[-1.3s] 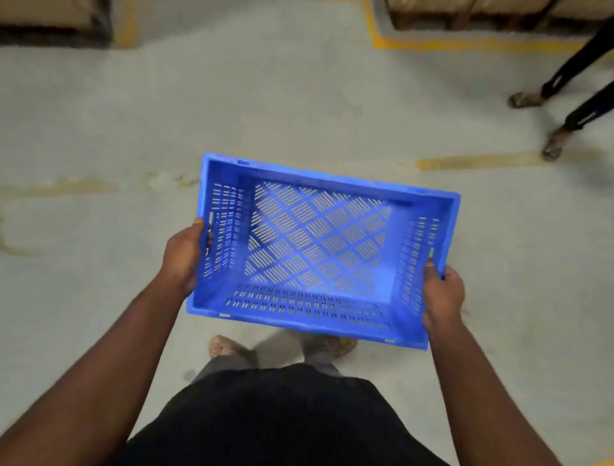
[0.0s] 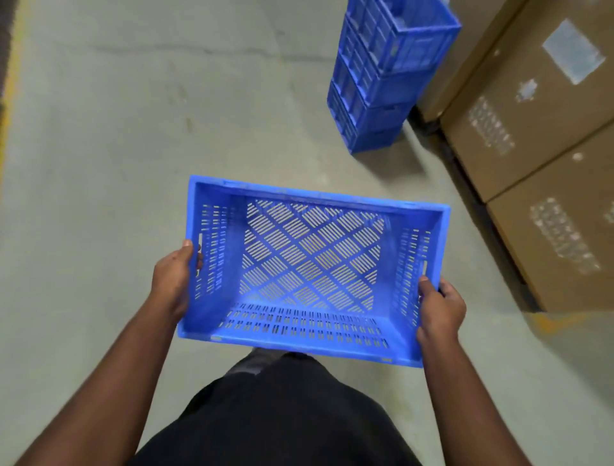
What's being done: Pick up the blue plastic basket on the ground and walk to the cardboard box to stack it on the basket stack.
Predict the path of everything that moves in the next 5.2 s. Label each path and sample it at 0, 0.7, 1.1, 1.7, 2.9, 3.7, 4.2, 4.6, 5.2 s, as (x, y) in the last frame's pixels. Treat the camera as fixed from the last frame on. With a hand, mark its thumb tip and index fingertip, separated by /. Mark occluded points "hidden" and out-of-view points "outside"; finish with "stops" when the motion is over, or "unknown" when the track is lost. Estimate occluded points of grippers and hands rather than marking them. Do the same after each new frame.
blue plastic basket: (313, 269) (302, 33) outside outside outside outside outside outside outside
left hand: (192, 239)/(204, 254) outside/(222, 18) outside outside outside outside outside outside outside
right hand: (421, 278)/(421, 275) (376, 48)/(377, 46) outside outside outside outside outside outside outside

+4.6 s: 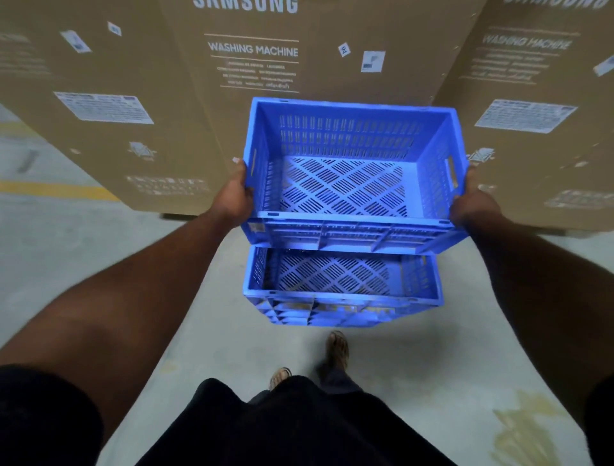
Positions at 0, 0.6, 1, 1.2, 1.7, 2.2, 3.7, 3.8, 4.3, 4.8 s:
blue plastic basket: (351, 175) (351, 182) (354, 189) (348, 191) (352, 206) (346, 223) (353, 224) (354, 224) (352, 228) (354, 232)
left hand: (247, 187)/(239, 158) (241, 196)/(234, 168) (245, 199)/(238, 175) (239, 204)/(231, 180) (244, 221)/(234, 196) (238, 235)/(229, 205) (239, 237)/(234, 205) (239, 239)/(233, 207) (260, 252)/(244, 219) (265, 268)/(254, 236)
right hand: (456, 202)/(477, 166) (460, 208)/(476, 184) (472, 217)/(476, 200) (470, 224)/(466, 207) (477, 239)/(474, 223) (475, 264)/(480, 237) (485, 271)/(487, 237) (486, 269)/(486, 235) (461, 265)/(473, 247) (443, 273)/(453, 255)

